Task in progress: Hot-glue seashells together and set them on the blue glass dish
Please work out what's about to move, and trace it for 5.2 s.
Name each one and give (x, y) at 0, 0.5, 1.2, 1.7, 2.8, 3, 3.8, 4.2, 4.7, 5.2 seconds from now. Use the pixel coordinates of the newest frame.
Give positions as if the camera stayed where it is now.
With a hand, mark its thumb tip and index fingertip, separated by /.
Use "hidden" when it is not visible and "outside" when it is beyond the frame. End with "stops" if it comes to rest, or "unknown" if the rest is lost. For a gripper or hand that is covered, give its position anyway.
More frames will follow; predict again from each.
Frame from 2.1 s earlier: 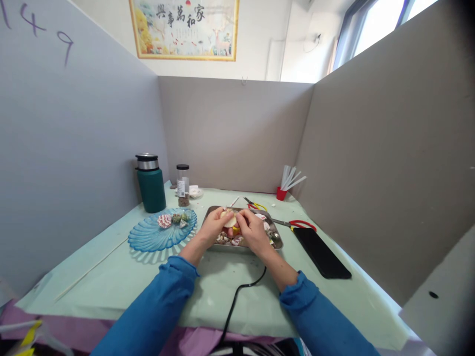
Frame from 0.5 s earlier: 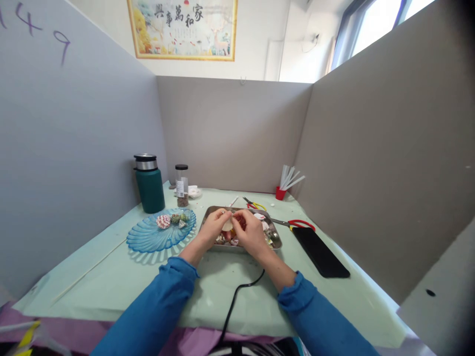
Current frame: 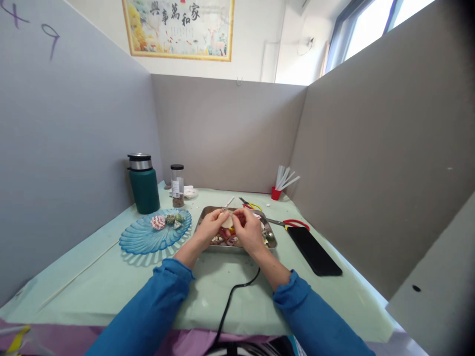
right hand: (235, 216)/(233, 216) (233, 218)/(230, 218) (257, 179)/(246, 179) unknown

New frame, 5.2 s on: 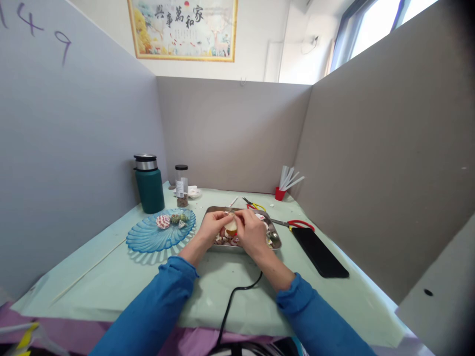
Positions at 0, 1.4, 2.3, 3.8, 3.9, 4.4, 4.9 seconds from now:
cream scallop shell piece: (231, 223) (233, 211) (235, 216) (234, 220) (234, 220) (233, 217) (230, 217)
left hand: (236, 216)/(233, 221) (234, 213)/(233, 210) (237, 216)/(236, 214) (235, 215)/(233, 219) (235, 214)/(234, 218) (231, 212)/(231, 214) (230, 211)/(231, 214)
right hand: (238, 217)/(235, 217) (235, 220)/(229, 216) (239, 213)/(239, 213) (238, 216)/(238, 222) (238, 215)/(237, 220) (233, 219)/(234, 213) (229, 225)/(230, 210)

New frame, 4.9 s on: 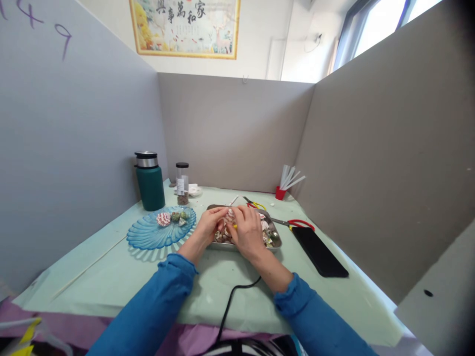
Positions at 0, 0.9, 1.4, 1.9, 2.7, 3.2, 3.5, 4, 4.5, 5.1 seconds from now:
left hand: (231, 209)/(232, 212) (232, 211)/(231, 218) (232, 211)/(232, 213) (231, 212)/(230, 216) (230, 210)/(229, 211) (234, 211)/(232, 209) (239, 215)/(238, 205) (237, 214)/(235, 202) (231, 214)/(236, 205) (236, 212)/(233, 212)
right hand: (230, 224)/(231, 209) (228, 225)/(232, 212) (227, 224)/(230, 211) (228, 226)/(228, 212) (230, 224)/(233, 208) (236, 223)/(233, 207) (240, 226)/(237, 203) (234, 224)/(236, 202) (232, 223)/(232, 205) (240, 216)/(237, 216)

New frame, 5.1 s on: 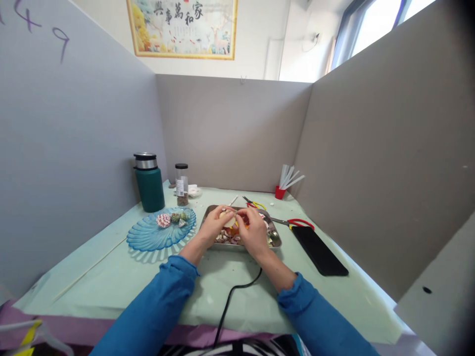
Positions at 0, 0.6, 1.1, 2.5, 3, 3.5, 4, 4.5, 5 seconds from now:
cream scallop shell piece: (230, 220) (228, 220) (226, 222) (219, 211) stops
yellow hot glue gun: (235, 227) (235, 227) (235, 227) (255, 200) (242, 209) (239, 211) stops
left hand: (235, 212)/(233, 212) (234, 209)/(232, 216) (233, 209)/(231, 217) (226, 210)/(223, 211) (223, 209)/(223, 213) (225, 209)/(224, 213) (220, 207)/(221, 211) (221, 209)/(222, 211) (225, 208)/(224, 213)
right hand: (239, 216)/(237, 216) (237, 216)/(236, 219) (238, 217)/(236, 222) (252, 203)/(251, 208) (236, 218)/(239, 220) (234, 221)/(236, 221) stops

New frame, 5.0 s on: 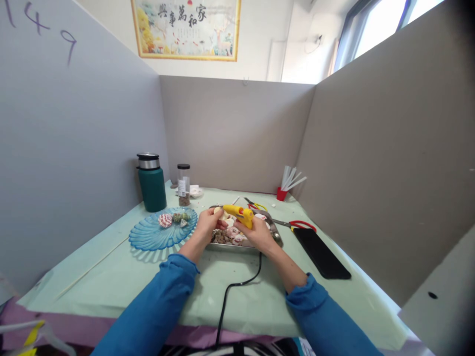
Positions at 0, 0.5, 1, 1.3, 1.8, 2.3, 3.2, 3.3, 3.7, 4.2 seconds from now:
cream scallop shell piece: (219, 213) (218, 211) (215, 209) (215, 209) (221, 210) (232, 217) stops
yellow hot glue gun: (240, 214) (242, 212) (242, 212) (248, 207) (240, 226) (242, 230) stops
left hand: (227, 209)/(225, 214) (224, 208)/(224, 212) (220, 206)/(218, 209) (219, 208)/(219, 209) (226, 207)/(226, 210) (237, 215)/(237, 216) (233, 209)/(235, 213) stops
right hand: (236, 223)/(238, 224) (236, 222)/(238, 223) (236, 221)/(238, 222) (242, 216)/(245, 217) (242, 221)/(245, 224) (243, 216)/(243, 220) (243, 216)/(244, 222) (243, 216)/(243, 222) stops

